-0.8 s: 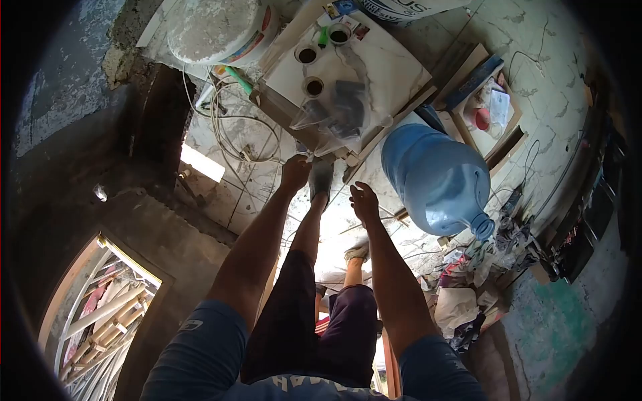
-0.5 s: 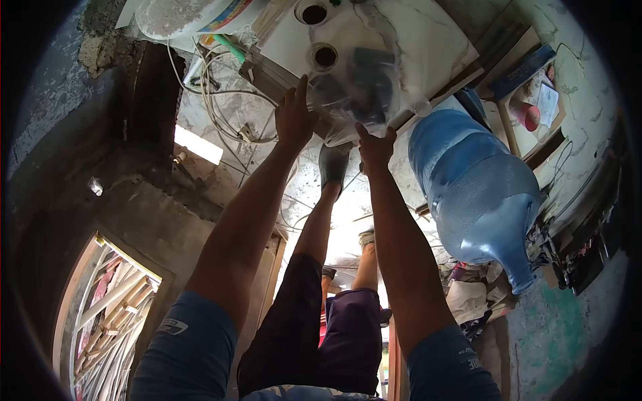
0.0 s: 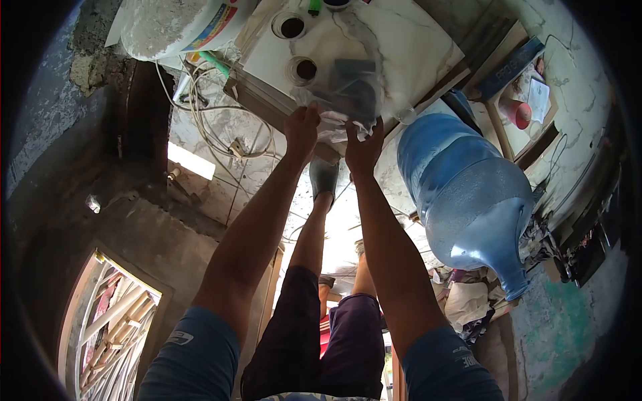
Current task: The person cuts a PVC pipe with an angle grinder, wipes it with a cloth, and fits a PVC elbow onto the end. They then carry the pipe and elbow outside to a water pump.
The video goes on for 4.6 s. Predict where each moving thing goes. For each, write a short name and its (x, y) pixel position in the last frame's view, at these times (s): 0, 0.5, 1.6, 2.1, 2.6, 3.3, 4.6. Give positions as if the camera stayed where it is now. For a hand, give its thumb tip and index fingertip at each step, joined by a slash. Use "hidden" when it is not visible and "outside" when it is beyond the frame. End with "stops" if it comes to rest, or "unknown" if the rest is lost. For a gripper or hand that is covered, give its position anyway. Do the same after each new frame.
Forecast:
grey PVC elbow: (356, 97) (350, 99) (258, 186) outside outside outside outside
clear plastic bag of fittings: (343, 97) (345, 95) (330, 115) (330, 115) (330, 115) hidden hidden
left hand: (317, 104)/(318, 118) (332, 108)/(335, 104) (255, 202)/(254, 211) (238, 392)/(224, 384) outside outside/(354, 397) outside
right hand: (350, 125)/(377, 117) (356, 126)/(370, 115) (329, 181)/(332, 171) outside/(285, 379) outside outside outside

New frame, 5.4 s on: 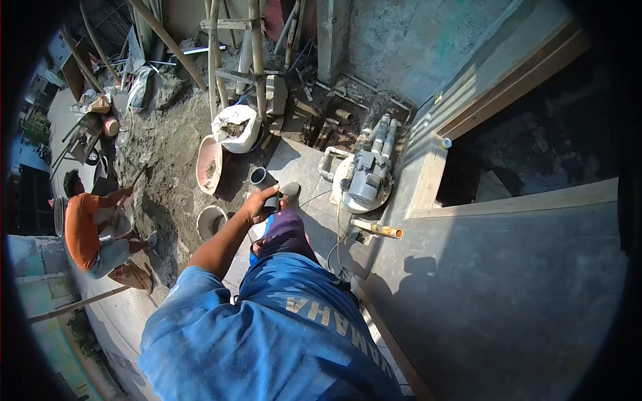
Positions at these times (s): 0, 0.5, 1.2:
grey PVC elbow: (267, 187) (235, 117) (213, 119)
left hand: (278, 186)/(278, 189) (245, 116)/(246, 121) (221, 119)/(220, 122)
right hand: (400, 311)/(405, 309) (356, 264)/(362, 268) (353, 213)/(356, 218)

